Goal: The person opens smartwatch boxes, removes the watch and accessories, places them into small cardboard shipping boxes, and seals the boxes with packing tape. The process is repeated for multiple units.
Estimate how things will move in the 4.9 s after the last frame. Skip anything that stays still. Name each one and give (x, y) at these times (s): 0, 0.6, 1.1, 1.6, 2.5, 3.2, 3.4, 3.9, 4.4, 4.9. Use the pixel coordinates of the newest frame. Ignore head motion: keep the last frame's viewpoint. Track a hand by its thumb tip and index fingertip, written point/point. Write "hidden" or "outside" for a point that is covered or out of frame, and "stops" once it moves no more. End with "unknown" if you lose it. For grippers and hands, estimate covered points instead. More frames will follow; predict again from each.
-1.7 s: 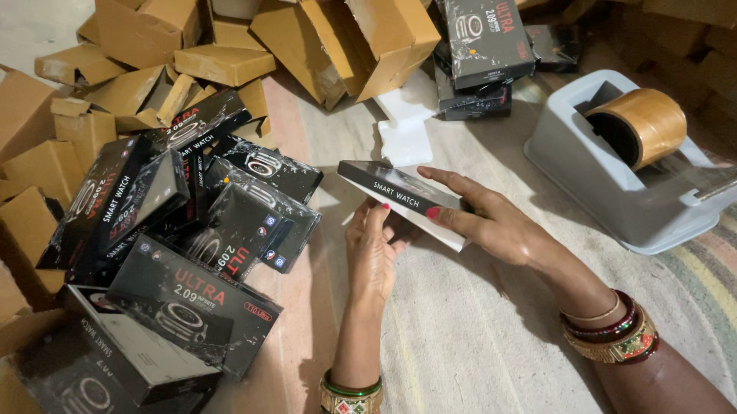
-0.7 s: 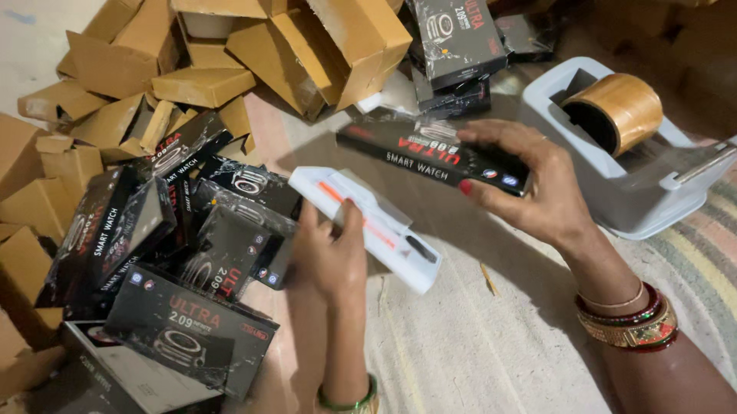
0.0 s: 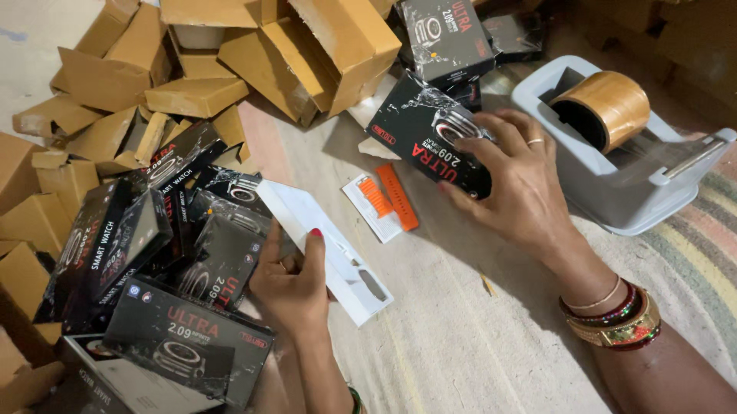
black smartwatch box lid: (432, 136) (445, 156) stops
white plastic watch tray: (326, 251) (352, 248) (360, 254) (343, 260) (300, 260) (361, 247) (378, 240) (346, 227) (304, 238) (363, 226)
long orange watch strap: (397, 197) (397, 197) (397, 197) (397, 197) (397, 197) (390, 167) (363, 202) (333, 230) (287, 243) (369, 246)
orange watch strap with buckle: (374, 197) (374, 197) (374, 197) (374, 197) (374, 197) (374, 197) (374, 197) (374, 197) (379, 193) (357, 224)
smartwatch body: (372, 284) (392, 284) (399, 291) (455, 222) hidden hidden hidden hidden hidden hidden
white charging cable: (343, 253) (367, 230) (379, 239) (365, 241) (399, 266) stops
left hand: (316, 235)/(289, 213) (338, 233)/(316, 201) (338, 238)/(321, 214) (334, 245)/(306, 216) (256, 270)/(255, 249) (322, 248)/(310, 231) (347, 243)/(336, 224) (322, 240)/(311, 222) (272, 252)/(267, 237) (348, 242)/(336, 225)
right hand: (449, 191)/(459, 146) (413, 301)/(376, 258) (419, 315)/(390, 277) (447, 249)/(452, 224) (436, 216)/(435, 203) (428, 191)/(423, 171) (408, 227)/(401, 208) (409, 221)/(399, 212) (388, 228)/(383, 208) (388, 254)/(375, 235)

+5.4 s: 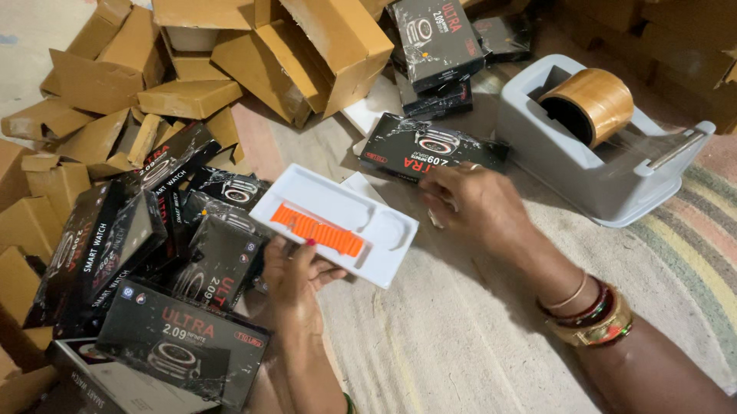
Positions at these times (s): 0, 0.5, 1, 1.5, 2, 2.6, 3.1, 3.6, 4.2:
white plastic watch tray: (334, 225) (325, 233) (353, 238) (375, 246) (375, 246) (358, 239) (314, 235) (301, 241) (398, 251)
long orange watch strap: (340, 241) (325, 250) (349, 257) (365, 262) (368, 262) (352, 258) (314, 254) (301, 259) (390, 267)
orange watch strap with buckle: (309, 227) (295, 232) (320, 229) (342, 231) (343, 231) (326, 229) (284, 233) (271, 240) (367, 236)
smartwatch body: (436, 216) (436, 212) (459, 176) (498, 183) (452, 214) (406, 263) (364, 246) (354, 249) (443, 284)
white charging cable: (385, 259) (385, 259) (385, 259) (385, 259) (385, 259) (385, 259) (385, 259) (398, 253) (417, 227)
left hand: (310, 240)/(298, 228) (288, 245)/(281, 235) (315, 245)/(308, 227) (333, 249)/(331, 230) (334, 247)/(331, 224) (321, 249)/(315, 222) (285, 258)/(275, 234) (266, 257)/(260, 234) (356, 252)/(351, 225)
right hand: (428, 206)/(424, 195) (431, 220)/(419, 185) (497, 112)/(430, 153) (519, 111)/(456, 162) (423, 199)/(426, 190) (416, 262)/(394, 235) (421, 215)/(413, 207) (400, 259)/(396, 255) (411, 199)/(407, 180)

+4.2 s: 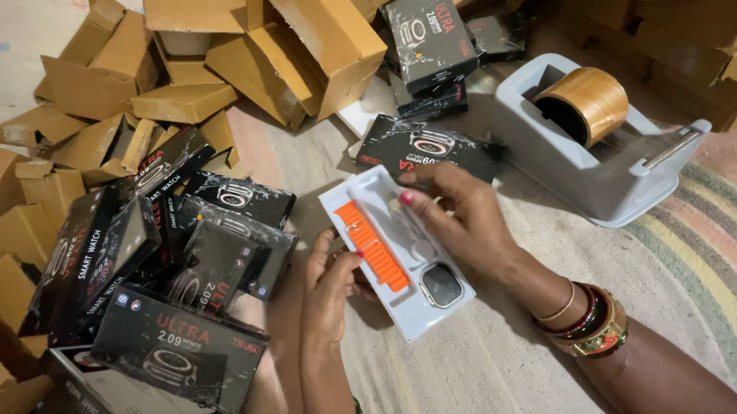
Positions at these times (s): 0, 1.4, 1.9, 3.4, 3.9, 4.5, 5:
black smartwatch box lid: (428, 149) (428, 149) (426, 159) (405, 259) (476, 137) (513, 110) (548, 79)
white plastic watch tray: (396, 252) (372, 243) (379, 246) hidden hidden hidden hidden
long orange watch strap: (388, 268) (366, 255) (371, 259) hidden hidden hidden hidden
orange watch strap with buckle: (365, 237) (346, 235) (349, 238) hidden hidden hidden hidden
smartwatch body: (441, 285) hidden (424, 258) hidden hidden hidden hidden
small brown cardboard shipping box: (321, 54) (321, 54) (321, 54) (321, 54) (328, 25) (357, 176) (354, 212)
left hand: (354, 253)/(349, 226) (342, 247)/(342, 238) (343, 248)/(344, 241) (323, 226)/(317, 217) (363, 123)/(326, 100) (290, 216)/(284, 232) (429, 227)/(388, 192)
right hand: (408, 200)/(404, 180) (389, 261)/(398, 239) (440, 208)/(454, 124) (412, 241)/(396, 199) (503, 139)/(487, 112) (539, 125)/(513, 96) (558, 123)/(545, 82)

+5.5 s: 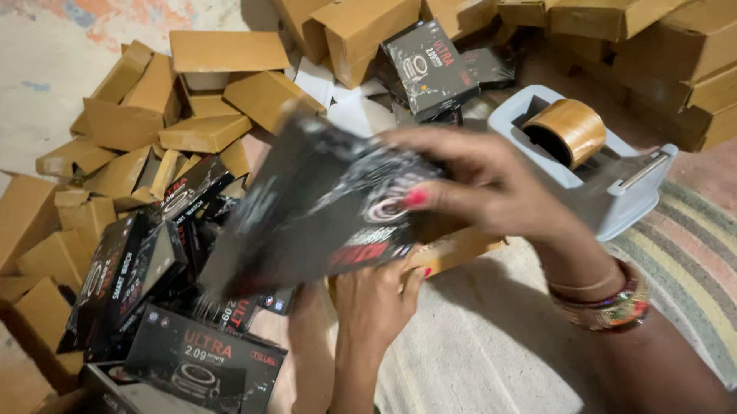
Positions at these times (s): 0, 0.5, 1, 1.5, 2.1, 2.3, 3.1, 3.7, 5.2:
black smartwatch box lid: (328, 213) (396, 222) (406, 238) (389, 241) (392, 247) (395, 246) (393, 241) (399, 238) (399, 219)
small brown cardboard shipping box: (420, 253) (404, 229) (408, 228) (402, 232) (405, 242) (405, 242) (408, 242) (401, 245) (409, 232)
left hand: (422, 271)/(415, 252) (351, 264)/(342, 283) (361, 276)/(337, 235) (357, 269)/(329, 246) (339, 270)/(331, 251) (343, 277)/(337, 247) (351, 264)/(340, 238) (335, 255)/(315, 238) (350, 281)/(338, 236)
right hand: (427, 189)/(403, 138) (409, 208)/(376, 182) (426, 208)/(405, 206) (415, 261)/(390, 218) (426, 247)/(404, 205) (432, 247)/(404, 209) (425, 271)/(379, 264) (394, 283)/(363, 278) (456, 212)/(463, 200)

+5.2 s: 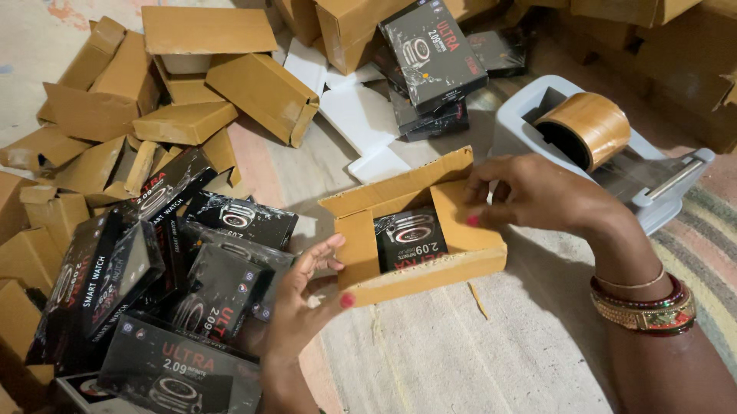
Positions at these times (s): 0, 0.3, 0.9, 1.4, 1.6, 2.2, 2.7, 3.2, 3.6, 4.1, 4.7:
small brown cardboard shipping box: (415, 236) (413, 236) (393, 243) (395, 240) (391, 244) (398, 244) (398, 242) (398, 241) (398, 241) (393, 239) (380, 236)
strip of clear packing tape: hidden hidden hidden hidden hidden hidden (667, 141) (688, 179) (684, 194) (497, 231) (376, 235)
left hand: (350, 292)/(337, 240) (359, 260)/(332, 228) (377, 273)/(321, 219) (402, 262)/(333, 220) (450, 278)/(394, 215) (448, 274)/(429, 211) (446, 270)/(427, 211) (449, 267)/(423, 208) (451, 266)/(398, 213) (408, 270)/(396, 254) (370, 256)/(345, 230)
right hand: (468, 216)/(475, 202) (475, 236)/(479, 203) (465, 250)/(426, 169) (444, 239)/(417, 191) (443, 226)/(414, 191) (632, 159)/(667, 162) (705, 148)/(711, 155) outside (727, 216)/outside (550, 227)/(555, 216) (392, 241)/(398, 211)

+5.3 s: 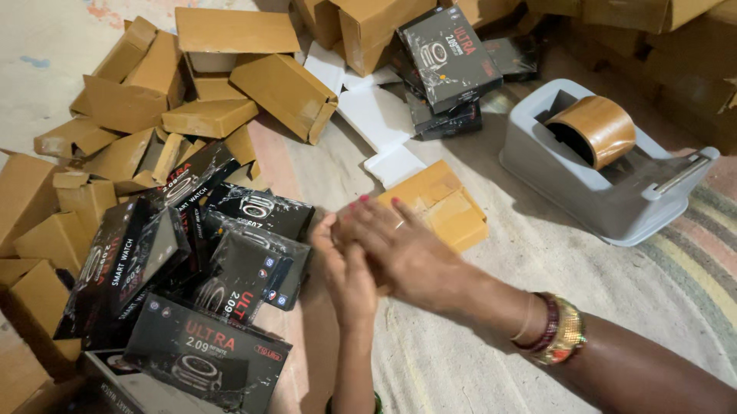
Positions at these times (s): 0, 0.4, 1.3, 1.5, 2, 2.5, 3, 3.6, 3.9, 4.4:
small brown cardboard shipping box: (415, 222) (410, 224) (402, 230) (405, 230) (399, 204) (417, 227) (404, 230) (399, 211) (412, 246) (429, 248)
left hand: (351, 234)/(336, 215) (392, 232)/(359, 212) (377, 229)/(322, 223) (384, 238)/(323, 226) (337, 241)/(312, 211) (372, 238)/(350, 213) (373, 237)/(332, 221) (292, 245)/(295, 227) (334, 240)/(326, 223) (377, 245)/(348, 224)
right hand: (363, 269)/(349, 224) (384, 245)/(383, 192) (425, 206)/(439, 151) (428, 198)/(440, 149) (473, 147)/(459, 126) (400, 235)/(393, 196) (419, 203)/(438, 157) (490, 133)/(469, 137) (439, 210)/(435, 202) (389, 268)/(385, 217)

